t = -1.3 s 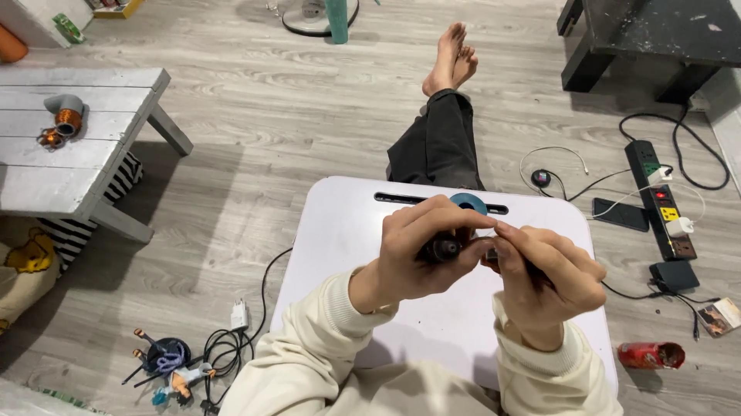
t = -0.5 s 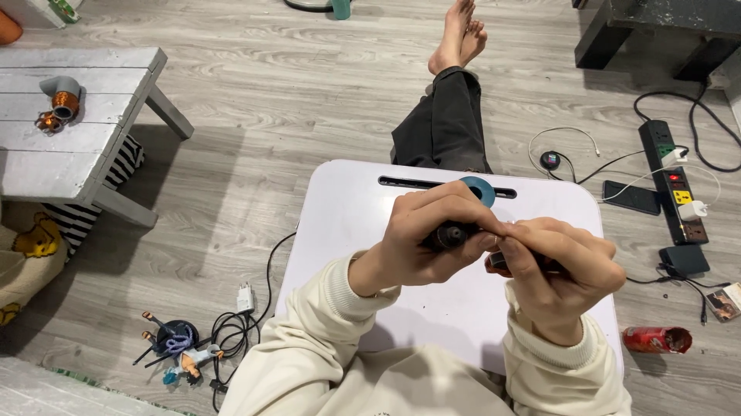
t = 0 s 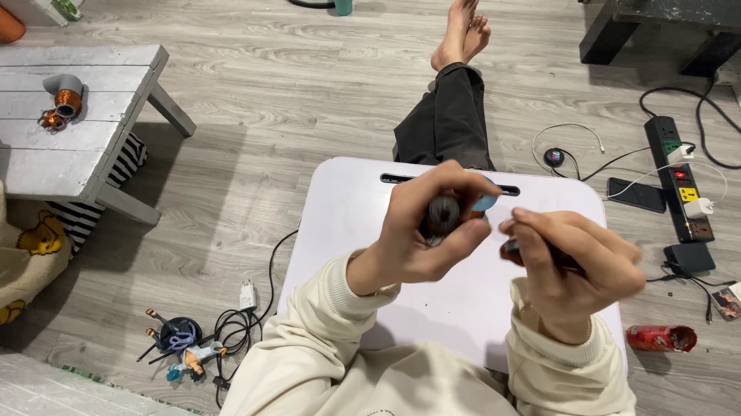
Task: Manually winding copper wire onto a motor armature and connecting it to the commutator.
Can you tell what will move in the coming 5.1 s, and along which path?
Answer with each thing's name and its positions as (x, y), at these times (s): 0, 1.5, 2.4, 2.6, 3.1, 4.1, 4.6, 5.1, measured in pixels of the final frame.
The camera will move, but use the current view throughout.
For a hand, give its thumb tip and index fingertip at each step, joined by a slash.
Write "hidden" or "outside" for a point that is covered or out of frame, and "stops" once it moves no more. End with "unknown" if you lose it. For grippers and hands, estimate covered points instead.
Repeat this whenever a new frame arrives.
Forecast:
dark motor armature: (440, 217) (471, 209) (472, 216) (473, 218) (481, 213) (481, 214) (478, 223) (478, 223)
left hand: (482, 227)/(492, 192) (488, 224)/(509, 167) (490, 228)/(513, 178) (490, 229)/(515, 177) (488, 221)/(516, 168) (488, 223)/(515, 171) (493, 235)/(518, 174) (493, 236)/(519, 177)
right hand: (518, 230)/(526, 217) (517, 207)/(515, 214) (507, 224)/(520, 225) (509, 223)/(521, 225) (513, 219)/(523, 229) (509, 226)/(519, 230) stops

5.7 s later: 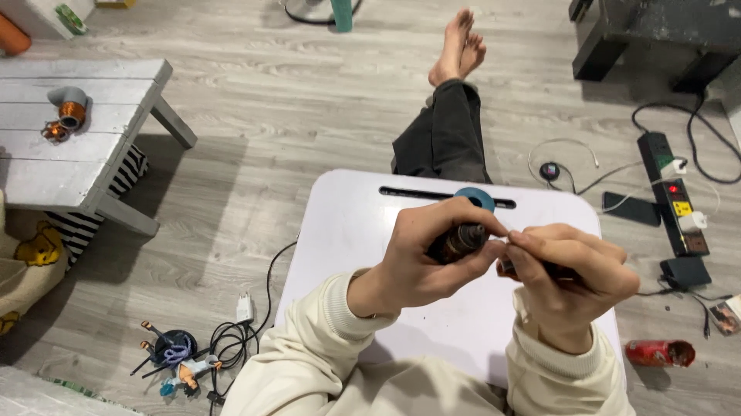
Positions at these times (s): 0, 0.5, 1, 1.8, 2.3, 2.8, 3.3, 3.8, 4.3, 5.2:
dark motor armature: (459, 242) (429, 215) (449, 243) (454, 248) (451, 235) (477, 222) (487, 234) (492, 238) (495, 241) (500, 236)
short thin wire piece: (504, 237) (519, 232) (498, 236) (499, 234) (504, 234) hidden hidden hidden hidden hidden
left hand: (499, 249)/(496, 230) (469, 223)/(464, 207) (492, 245)/(488, 225) (495, 241)/(484, 225) (484, 248)/(498, 212) (474, 228)/(506, 186) (477, 235)/(515, 199) (483, 244)/(514, 206) (482, 249)/(514, 207) (482, 253)/(516, 208)
right hand: (507, 250)/(519, 243) (526, 247)/(536, 235) (511, 246)/(528, 243) (500, 253)/(514, 242) (513, 252)/(523, 241) (509, 261)/(518, 256) (507, 259)/(515, 258) (504, 264)/(512, 264) (505, 269)/(515, 267) (512, 260)/(521, 259)

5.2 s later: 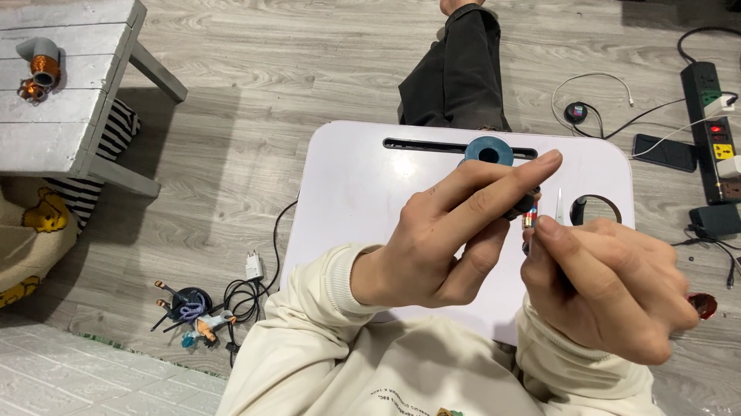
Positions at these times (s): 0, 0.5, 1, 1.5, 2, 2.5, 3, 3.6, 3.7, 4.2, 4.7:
right hand: (533, 228)/(545, 227) (529, 227)/(543, 223) (530, 229)/(544, 225) (531, 227)/(547, 223) (534, 224)/(546, 223) (529, 222)/(545, 221) (545, 227)/(556, 227) (535, 217)/(539, 222) (536, 215)/(540, 222) (537, 215)/(543, 222) (535, 208)/(536, 217)

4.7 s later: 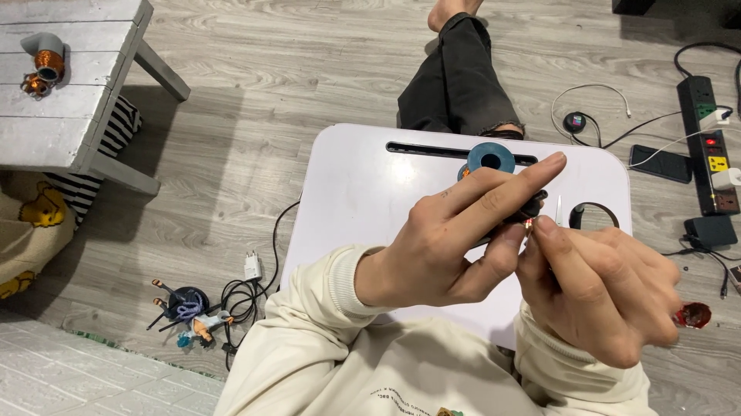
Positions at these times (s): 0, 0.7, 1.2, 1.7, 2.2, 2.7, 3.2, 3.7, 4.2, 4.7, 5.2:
dark motor armature: (523, 210) (497, 219) (493, 214) (489, 222) (490, 218) (483, 207) (478, 196) (473, 197) (477, 197) (485, 193) (485, 197)
amber lighter: hidden hidden (554, 267) (561, 254) (562, 240) (564, 233) (560, 235) (566, 228) (565, 234) (576, 228) (577, 235)
left hand: (515, 227)/(550, 169) (508, 233)/(537, 200) (495, 231)/(534, 198) (496, 230)/(530, 197) (499, 233)/(535, 201) (503, 227)/(524, 194) (500, 210)/(528, 180) (495, 207)/(517, 179) (493, 209)/(527, 182) (502, 207)/(540, 181) (502, 206)/(538, 181)
right hand: (540, 215)/(541, 223) (523, 222)/(535, 231) (520, 226)/(537, 224) (531, 231)/(535, 225) (533, 220)/(544, 212) (533, 211)/(543, 204) (546, 201)/(549, 194) (560, 188)/(567, 184) (552, 198)/(557, 191) (557, 201)/(562, 193) (559, 204)/(568, 193)

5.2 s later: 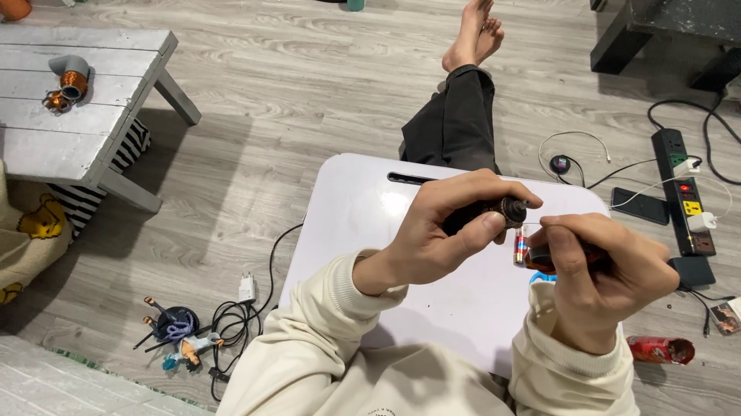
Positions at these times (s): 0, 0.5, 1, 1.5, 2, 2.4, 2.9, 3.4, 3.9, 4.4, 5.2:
dark motor armature: (485, 215) (488, 213) (487, 212) (485, 214) (489, 217) (503, 227) (505, 230) (502, 232) (503, 226) (477, 220) (465, 228)
amber lighter: (565, 255) (565, 257) (567, 254) (565, 258) (566, 265) (559, 275) (549, 287) (558, 270) (563, 265) (572, 262) (558, 261)
short thin wire piece: (531, 223) (530, 219) (533, 218) (527, 222) (524, 227) (523, 239) (527, 244) (535, 239) (535, 239) (540, 226) (532, 225)
left hand: (500, 223)/(531, 203) (499, 222)/(533, 197) (498, 229)/(537, 190) (492, 229)/(527, 201) (497, 230)/(525, 201) (512, 242)/(535, 208) (513, 247)/(533, 215) (505, 246)/(535, 219) (512, 237)/(547, 206) (514, 241)/(528, 204) (511, 228)/(510, 215)
right hand: (549, 228)/(557, 218) (547, 227)/(550, 221) (547, 221)/(558, 214) (546, 224)/(555, 217) (531, 238)/(554, 223) (521, 234)/(533, 245) (531, 230)/(539, 249) (543, 236)/(554, 238) (549, 235)/(558, 237) (559, 232)/(571, 235) (543, 225)/(558, 228)

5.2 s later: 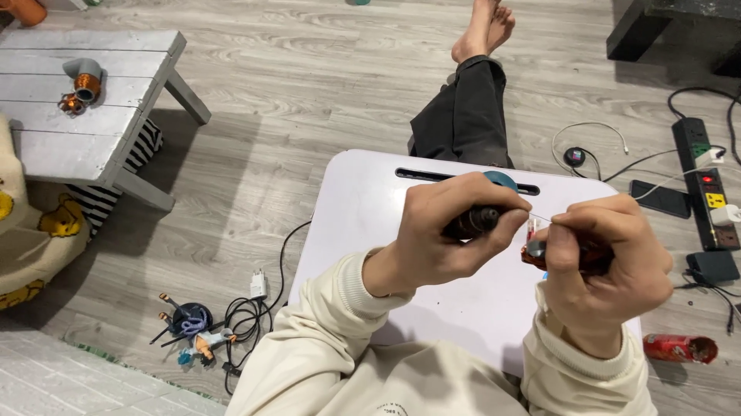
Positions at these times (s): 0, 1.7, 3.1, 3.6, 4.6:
dark motor armature: (471, 222) (489, 195) (514, 206) (513, 219) (523, 226)
amber lighter: (568, 254) (588, 218) (587, 261) (577, 270) (568, 273)
short thin wire piece: (541, 217) hidden (549, 224) (548, 233) (548, 238)
left hand: (518, 220)/(517, 207) (513, 218)/(529, 179) (519, 213)/(550, 179) (535, 242)/(554, 184) (530, 238)/(563, 189)
right hand: (553, 218)/(568, 220) (580, 199)/(568, 192) (564, 224)/(581, 226) (551, 234)/(572, 236) (552, 232)/(565, 242)

